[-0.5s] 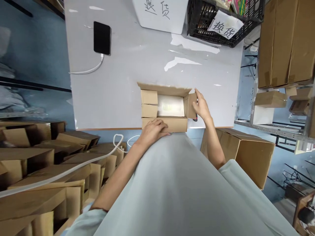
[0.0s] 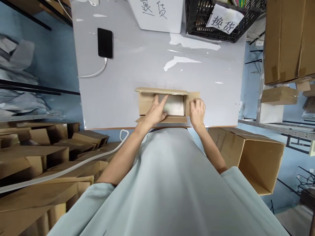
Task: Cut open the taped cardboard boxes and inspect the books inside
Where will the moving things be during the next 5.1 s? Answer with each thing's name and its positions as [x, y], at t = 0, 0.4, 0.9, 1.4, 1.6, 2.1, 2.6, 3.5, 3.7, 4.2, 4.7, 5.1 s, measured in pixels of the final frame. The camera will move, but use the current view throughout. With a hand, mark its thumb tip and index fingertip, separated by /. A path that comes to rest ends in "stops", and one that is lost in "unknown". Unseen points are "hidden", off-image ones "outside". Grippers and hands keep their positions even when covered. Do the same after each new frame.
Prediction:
small brown cardboard box: [166, 106] [160, 107] [164, 106] [166, 108] [165, 111] [165, 109] [159, 116] stops
green and white picture book: [172, 106] [172, 106] [161, 111] [161, 115] [162, 118] [156, 118] [121, 114] [134, 104] [178, 97] [197, 95] [101, 53] hidden
translucent white wrapping sheet: [172, 105] [172, 105] [161, 109] [161, 113] [163, 116] [159, 115] [114, 96] [57, 33] [117, 64] [154, 90] [145, 96] [135, 103]
left hand: [167, 114]/[169, 96] [156, 116]/[156, 98] [158, 115]/[162, 112] [161, 118]/[161, 118] [161, 121]/[162, 120] [158, 112]/[161, 111] [149, 104]/[86, 41] [64, 51]/[114, 78] [102, 64]/[109, 67] [150, 99]/[155, 94] [127, 74]/[141, 71] [87, 23]/[122, 13]
right hand: [192, 105]/[188, 104] [178, 114]/[176, 110] [171, 107]/[174, 106] unknown

